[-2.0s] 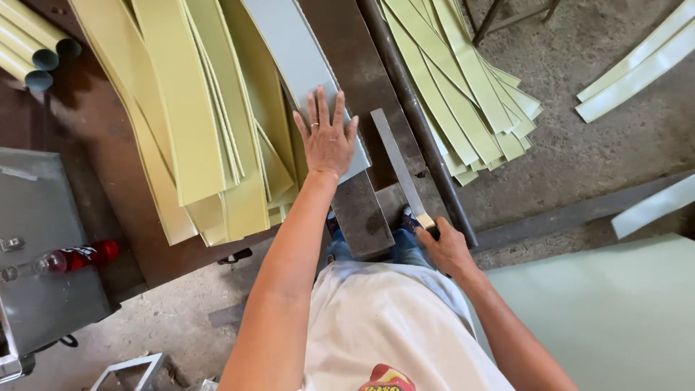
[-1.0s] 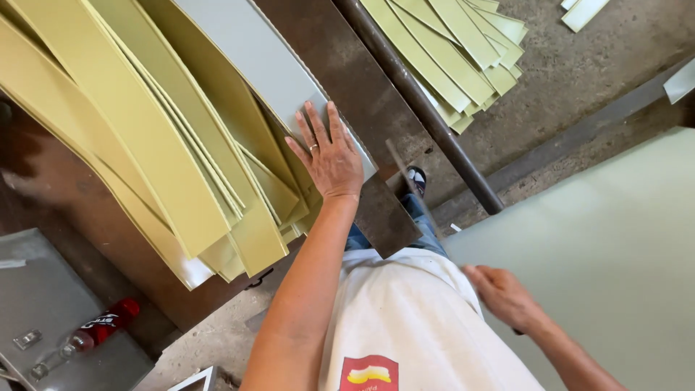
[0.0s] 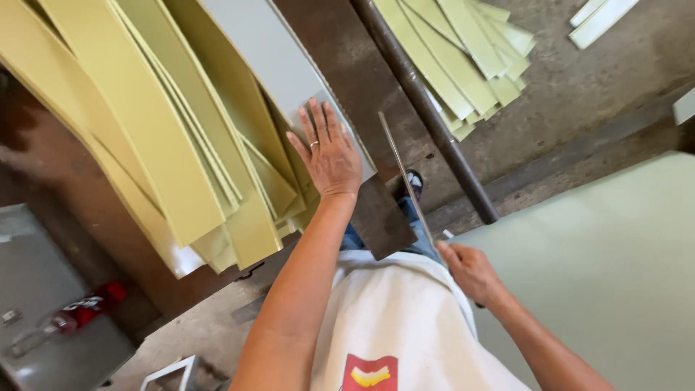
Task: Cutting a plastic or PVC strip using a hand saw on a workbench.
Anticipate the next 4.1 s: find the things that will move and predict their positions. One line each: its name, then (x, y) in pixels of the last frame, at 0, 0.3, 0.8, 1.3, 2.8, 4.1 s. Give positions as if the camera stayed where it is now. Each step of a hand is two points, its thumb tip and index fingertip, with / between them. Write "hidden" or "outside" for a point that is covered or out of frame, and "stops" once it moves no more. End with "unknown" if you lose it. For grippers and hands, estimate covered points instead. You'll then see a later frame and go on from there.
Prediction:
long curved grey sheet strip: (274, 56) (275, 58) (270, 61) (265, 56) (264, 35) (313, 62)
flat steel hand tool with black handle: (418, 212) (402, 208) (433, 157) (408, 153) (367, 89) (445, 133)
left hand: (343, 131)/(324, 104) (340, 130)/(322, 103) (334, 133)/(316, 108) (311, 94)/(294, 70) (315, 93)/(296, 68) (375, 157)/(326, 71)
right hand: (442, 244)/(448, 261) (435, 226)/(441, 246) (434, 185)/(437, 214) (433, 179)/(442, 202) (378, 131)/(400, 155) (439, 168)/(437, 185)

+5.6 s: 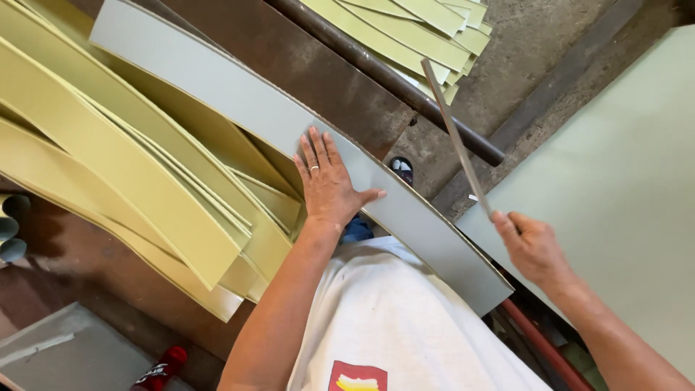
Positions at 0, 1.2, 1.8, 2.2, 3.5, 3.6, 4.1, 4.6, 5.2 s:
long curved grey sheet strip: (304, 133) (296, 127) (282, 105) (294, 113) (320, 143) (320, 143) (317, 151) (314, 147) (348, 167)
flat steel hand tool with black handle: (467, 165) (405, 154) (400, 113) (397, 130) (358, 133) (363, 120) (357, 127) (405, 54) (390, 124)
left hand: (385, 196)/(322, 134) (384, 195)/(323, 132) (368, 148)/(294, 84) (360, 158)/(294, 92) (360, 161)/(285, 99) (358, 163)/(284, 102) (312, 133)/(232, 67) (313, 135)/(236, 69) (329, 140)/(251, 76)
right hand: (495, 219)/(508, 242) (442, 177)/(465, 198) (432, 154)/(454, 180) (430, 168)/(457, 186) (403, 154)/(424, 167) (401, 154)/(425, 164) (408, 140)/(420, 146) (402, 100)/(410, 109) (390, 189)/(427, 192)

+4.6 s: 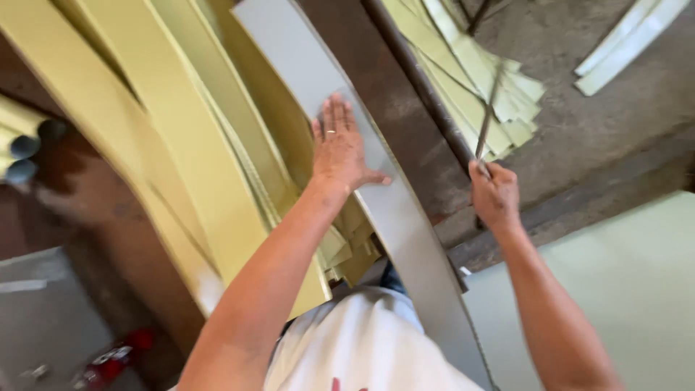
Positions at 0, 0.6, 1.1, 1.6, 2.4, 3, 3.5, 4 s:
long curved grey sheet strip: (386, 201) (407, 229) (456, 314) (469, 320) (467, 301) (456, 299) (452, 292) (451, 290)
flat steel hand tool with black handle: (482, 141) (456, 202) (521, 299) (532, 273) (485, 225) (521, 180) (435, 213) (430, 208)
left hand: (388, 189)/(342, 105) (402, 199)/(352, 117) (411, 206)/(365, 129) (416, 219)/(386, 129) (424, 218)/(379, 128) (407, 208)/(367, 120) stops
right hand: (464, 179)/(468, 189) (437, 262)/(467, 275) (488, 343)/(508, 371) (528, 332)/(530, 357) (492, 269)/(495, 297) (501, 245)/(497, 268) (463, 235)/(469, 259) (457, 235)/(466, 257)

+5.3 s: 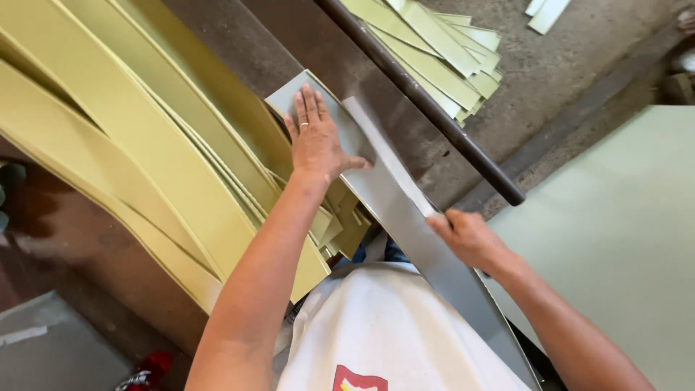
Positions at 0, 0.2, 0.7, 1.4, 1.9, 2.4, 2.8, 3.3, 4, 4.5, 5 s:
long curved grey sheet strip: (437, 258) (439, 273) (420, 221) (292, 117) (281, 118) (278, 117) (252, 76) (263, 107) (261, 108) (271, 107) (266, 99)
flat steel hand tool with black handle: (404, 179) (479, 216) (482, 177) (399, 211) (405, 199) (427, 200) (413, 209) (416, 200) (480, 222) (460, 236) (501, 220)
left hand: (369, 172)/(312, 92) (369, 174)/(311, 93) (443, 310)/(409, 299) (345, 193)/(342, 207) (330, 173)/(332, 193) (327, 169)/(328, 188) (333, 170)/(335, 190) (340, 183)/(283, 160) (398, 202)/(369, 148) (399, 192)/(354, 139) (399, 195)/(354, 141)
right hand: (439, 213)/(456, 231) (471, 273)/(495, 283) (457, 230)/(469, 232) (429, 270)/(444, 273) (436, 259)/(453, 268) (451, 279)/(465, 287) (439, 274)/(459, 283) (438, 261)/(453, 270) (510, 258)/(515, 280) (504, 258)/(523, 288) (527, 246)/(533, 280)

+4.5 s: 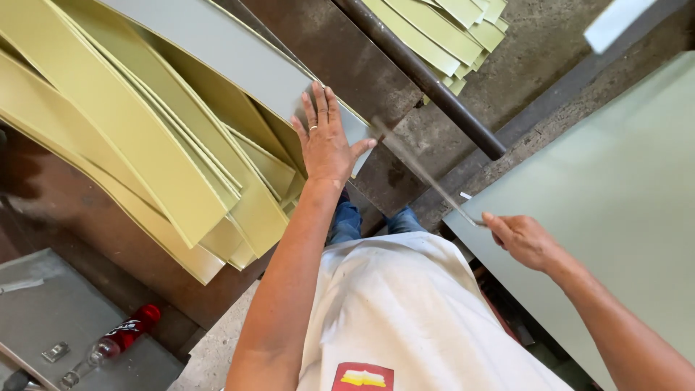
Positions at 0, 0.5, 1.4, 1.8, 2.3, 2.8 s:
long curved grey sheet strip: (230, 50) (224, 41) (231, 51) (241, 58) (250, 59) (247, 64)
flat steel hand tool with black handle: (443, 193) (488, 177) (442, 183) (433, 193) (438, 180) (439, 179)
left hand: (375, 146)/(325, 87) (376, 148)/(325, 89) (372, 152)/(324, 91) (374, 156)/(326, 91) (367, 129)/(340, 94) (370, 107)/(354, 101)
right hand: (486, 216)/(505, 247) (513, 204)/(518, 239) (476, 220)/(483, 239) (469, 226)/(481, 247) (471, 216)/(481, 242) (475, 219)/(486, 244)

